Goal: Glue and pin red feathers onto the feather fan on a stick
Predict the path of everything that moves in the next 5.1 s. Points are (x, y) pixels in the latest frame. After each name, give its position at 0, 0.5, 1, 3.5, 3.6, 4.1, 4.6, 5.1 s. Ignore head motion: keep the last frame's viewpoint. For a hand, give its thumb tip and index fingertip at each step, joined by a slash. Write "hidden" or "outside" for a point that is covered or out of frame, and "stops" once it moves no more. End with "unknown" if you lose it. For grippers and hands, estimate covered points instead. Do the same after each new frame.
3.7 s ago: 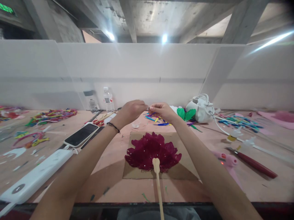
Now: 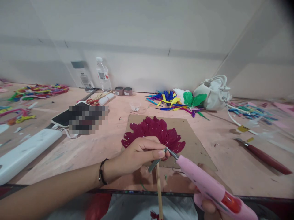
pink hot glue gun: hidden (212, 187) hidden (238, 155) stops
left hand: (169, 153)/(169, 164) (169, 153)/(166, 164) (169, 150)/(166, 161) (169, 133)/(168, 140) (168, 134)/(168, 142) (166, 138)/(164, 143) stops

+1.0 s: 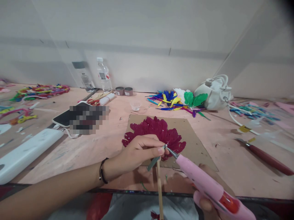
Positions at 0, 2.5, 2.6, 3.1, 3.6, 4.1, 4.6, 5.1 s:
left hand: (169, 150)/(167, 161) (169, 133)/(169, 140) (169, 134)/(169, 142) (167, 138)/(165, 143) stops

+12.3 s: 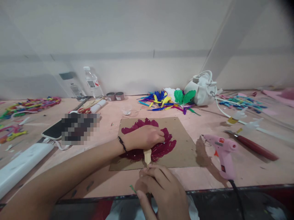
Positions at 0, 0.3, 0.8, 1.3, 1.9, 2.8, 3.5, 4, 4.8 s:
left hand: (159, 140)/(158, 145) (161, 141)/(161, 144) (160, 131)/(161, 134) (121, 105)/(122, 107) (126, 110)/(125, 109) (125, 105)/(126, 106) (124, 108)/(128, 106) (123, 106)/(128, 105) (164, 130)/(167, 130)
right hand: (145, 188)/(139, 179) (145, 187)/(139, 180) (145, 188)/(139, 181) (144, 187)/(139, 182) (142, 185)/(138, 179) (143, 185)/(138, 178) (144, 185)/(138, 179) (144, 186)/(139, 178) (167, 159)/(165, 153)

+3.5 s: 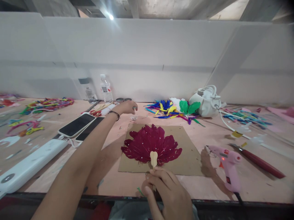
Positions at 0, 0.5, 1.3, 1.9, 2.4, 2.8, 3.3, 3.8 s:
teal metal tweezers: hidden hidden (163, 125) (147, 173) (149, 176) (151, 184) (149, 172) (148, 175)
left hand: (133, 112)/(136, 111) (133, 111)/(136, 111) (173, 135)/(176, 136) (168, 175)/(172, 176) (170, 175)/(171, 177) (168, 179)/(173, 178) (165, 168)/(166, 174) (167, 172)/(172, 173)
right hand: (151, 187)/(146, 181) (151, 189)/(146, 181) (175, 163)/(173, 158) (169, 170)/(166, 174) (170, 169)/(169, 176) (170, 174)/(171, 179) (181, 170)/(178, 182) (170, 170)/(168, 172)

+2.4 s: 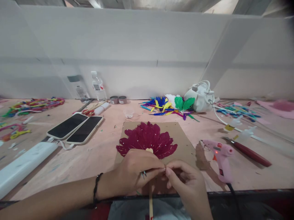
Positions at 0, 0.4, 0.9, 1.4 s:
teal metal tweezers: (144, 175) (145, 183) (143, 171) (143, 174)
left hand: (165, 172)/(166, 174) (162, 177)/(167, 176) (160, 166)/(161, 171) (161, 170)/(166, 170)
right hand: (165, 166)/(164, 173) (165, 172)/(166, 176) (175, 167)/(173, 179) (165, 167)/(163, 169)

